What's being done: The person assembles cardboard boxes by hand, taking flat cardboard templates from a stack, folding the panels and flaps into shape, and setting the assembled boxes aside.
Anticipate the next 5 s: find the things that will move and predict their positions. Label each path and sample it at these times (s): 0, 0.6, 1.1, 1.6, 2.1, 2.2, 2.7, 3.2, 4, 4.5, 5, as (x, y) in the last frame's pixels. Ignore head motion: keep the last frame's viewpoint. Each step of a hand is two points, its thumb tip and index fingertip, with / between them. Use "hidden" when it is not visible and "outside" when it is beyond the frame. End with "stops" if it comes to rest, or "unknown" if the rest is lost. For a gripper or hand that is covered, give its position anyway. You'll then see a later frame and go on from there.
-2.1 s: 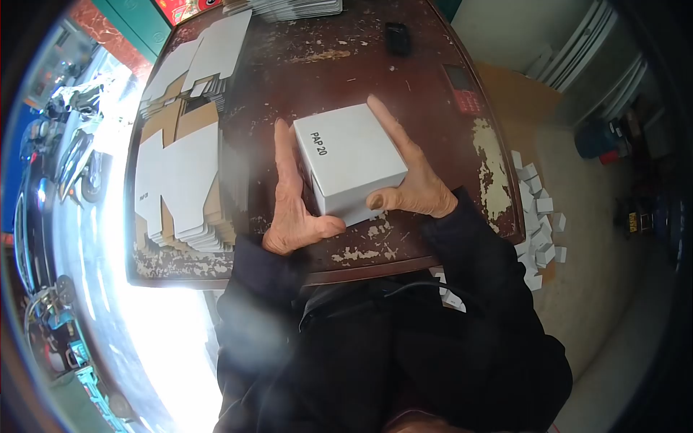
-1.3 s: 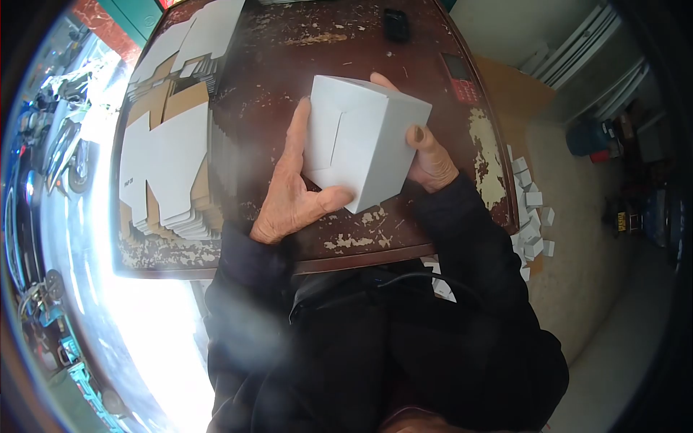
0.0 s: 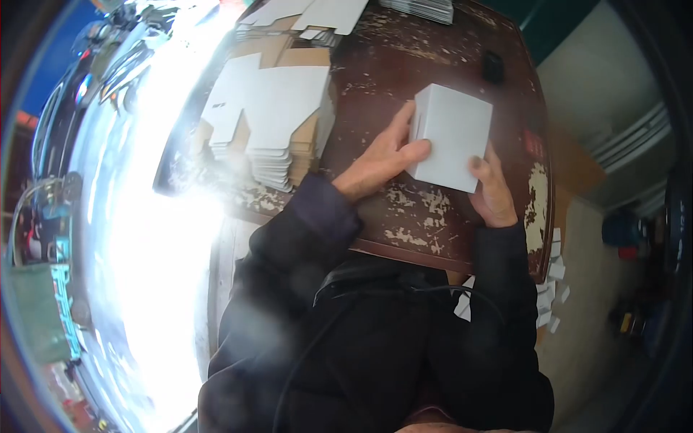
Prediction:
white cardboard box: (450, 137) (431, 122) (434, 124) (441, 142) (432, 144) (432, 147) (434, 150) (493, 167) hidden hidden hidden
left hand: (424, 149)/(418, 107) (404, 115)/(421, 114) (401, 117)/(426, 115) (434, 160)/(428, 130) (436, 165)/(411, 98) (436, 171)/(406, 93) (434, 185)/(410, 96) (440, 193)/(430, 105) (430, 190)/(442, 147) (213, 125)/(196, 107) (225, 128)/(211, 112)
right hand: (460, 159)/(453, 117) (467, 164)/(461, 126) (468, 153)/(467, 121) (480, 146)/(476, 108) (458, 188)/(471, 105) (450, 192)/(471, 106) (442, 203)/(472, 110) (497, 217)/(532, 137) (583, 238)/(599, 222) (376, 184)/(373, 136) (310, 175)/(303, 133)

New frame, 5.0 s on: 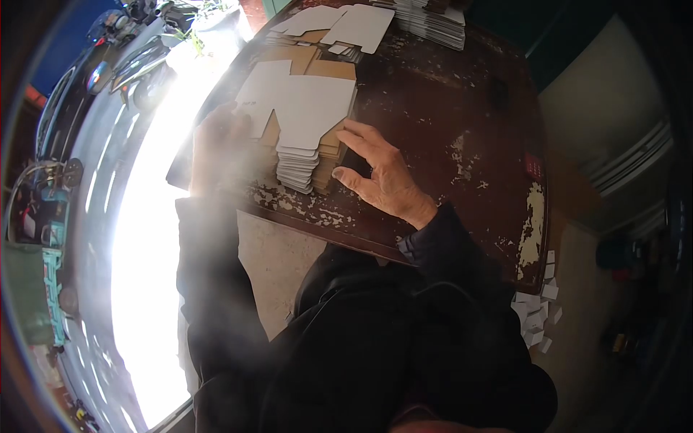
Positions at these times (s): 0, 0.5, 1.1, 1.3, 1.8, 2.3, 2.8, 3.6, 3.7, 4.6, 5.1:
white and brown cardboard box template: (298, 101) (296, 105) (283, 104) (294, 100) (427, 109) (461, 131) (465, 134) (474, 140) (475, 141) (483, 126) (481, 124)
left hand: (261, 124)/(246, 108) (241, 113)/(232, 103) (215, 115)/(209, 102) (215, 118)/(200, 91) (379, 140)/(363, 92) (420, 134)/(431, 101) (462, 143)/(482, 119) (480, 161)/(492, 144) (481, 163)/(493, 147) (477, 155)/(487, 146) (470, 149)/(472, 146)
right hand: (337, 177)/(335, 138) (332, 179)/(332, 140) (319, 190)/(319, 142) (342, 191)/(352, 130) (503, 156)/(498, 140) (512, 159)/(509, 146) (521, 163)/(517, 147) (516, 174)/(514, 165) (519, 172)/(517, 163) (526, 143)/(537, 115) (522, 141)/(535, 112)

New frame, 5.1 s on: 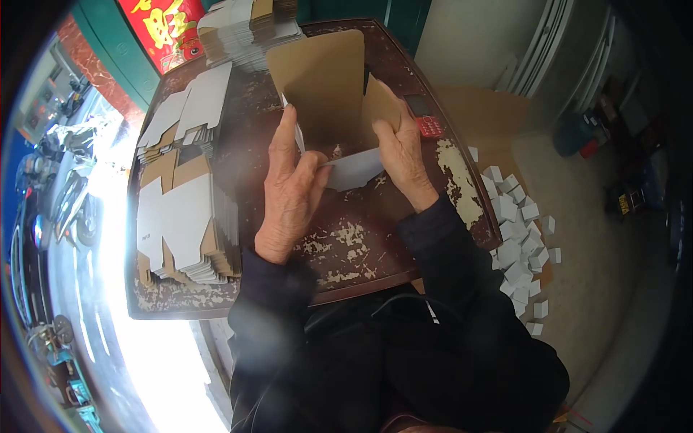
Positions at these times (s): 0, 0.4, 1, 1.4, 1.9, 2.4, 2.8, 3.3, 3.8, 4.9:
white and brown cardboard box template: (338, 130) (335, 137) (334, 141) stops
left hand: (325, 171)/(323, 169) (327, 182)/(319, 179) (329, 184)/(322, 179) (330, 188)/(328, 178) (324, 180)/(321, 151) (310, 137)/(287, 103) (316, 143)/(296, 103) (312, 142)/(298, 108) (309, 144)/(298, 112) (305, 144)/(295, 107)
right hand: (380, 123)/(379, 84) (377, 128)/(375, 88) (355, 142)/(345, 119) (357, 144)/(348, 125) (360, 138)/(353, 118) (354, 139)/(352, 118) (353, 133)/(355, 113) (355, 137)/(354, 117) (363, 129)/(353, 121) (360, 119)/(348, 91)

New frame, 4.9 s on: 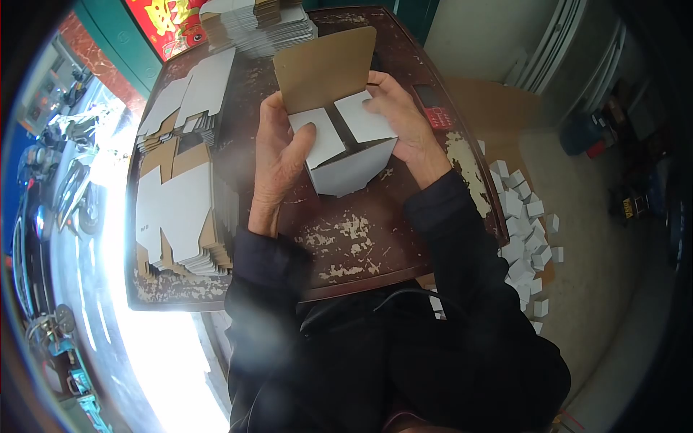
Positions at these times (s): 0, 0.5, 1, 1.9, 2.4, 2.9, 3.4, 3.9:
white and brown cardboard box template: (340, 136) (347, 143) (347, 145) (347, 164) (349, 198) (348, 234) (345, 212) (342, 218)
left hand: (309, 134)/(300, 94) (309, 131)/(316, 121) (296, 143)/(311, 128) (322, 164)/(305, 125) (310, 164)/(323, 169) (309, 191)/(333, 213) (301, 201)/(308, 221) (317, 219)/(311, 180)
right hand: (369, 108)/(356, 78) (374, 102)/(356, 91) (380, 108)/(359, 100) (387, 134)/(361, 102) (390, 185)/(356, 122) (401, 244)/(346, 180) (360, 177)/(368, 192) (355, 175)/(370, 191)

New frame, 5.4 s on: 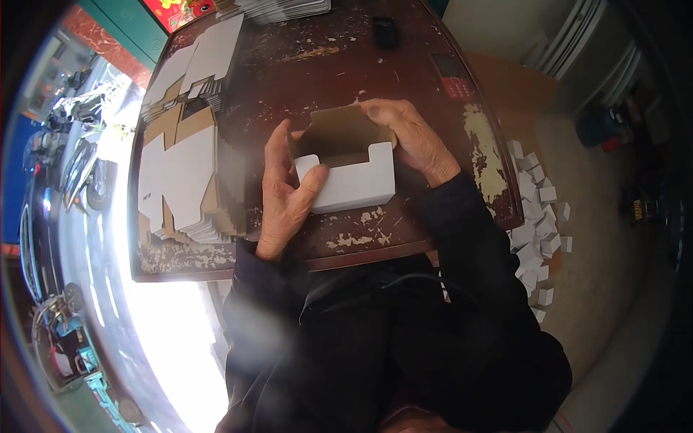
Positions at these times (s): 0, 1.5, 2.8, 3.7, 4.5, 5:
white and brown cardboard box template: (345, 162) (344, 162) (347, 173) (345, 179) stops
left hand: (325, 173)/(290, 123) (314, 180)/(297, 125) (323, 174)/(321, 148) (328, 169)/(327, 144) stops
right hand: (373, 113)/(347, 116) (383, 102)/(342, 112) (367, 150)/(339, 125) (358, 184)/(341, 151) (353, 174)/(336, 135) (351, 172)/(350, 150)

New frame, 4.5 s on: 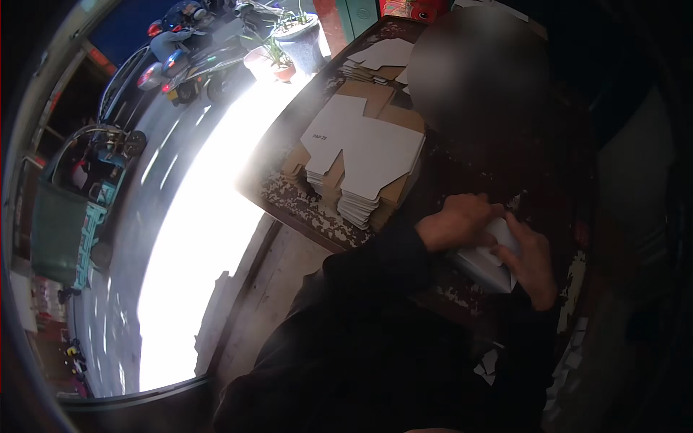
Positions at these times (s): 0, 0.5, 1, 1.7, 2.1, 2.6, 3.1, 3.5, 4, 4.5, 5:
left hand: (485, 244)/(493, 216) (484, 236)/(493, 214) (490, 236)/(500, 219) (491, 235)/(500, 220) (494, 229)/(500, 216) (488, 237)/(501, 225) (490, 235)/(498, 227) (492, 229)/(498, 226) stops
right hand: (497, 252)/(505, 216) (495, 250)/(505, 234) (504, 252)/(506, 235) (509, 244)/(511, 231) (513, 241)/(509, 231) (505, 249)/(502, 235) (505, 248)/(502, 238) (510, 242)/(509, 230) (527, 319)/(528, 309) (548, 292)/(554, 275) (527, 252)/(544, 218)

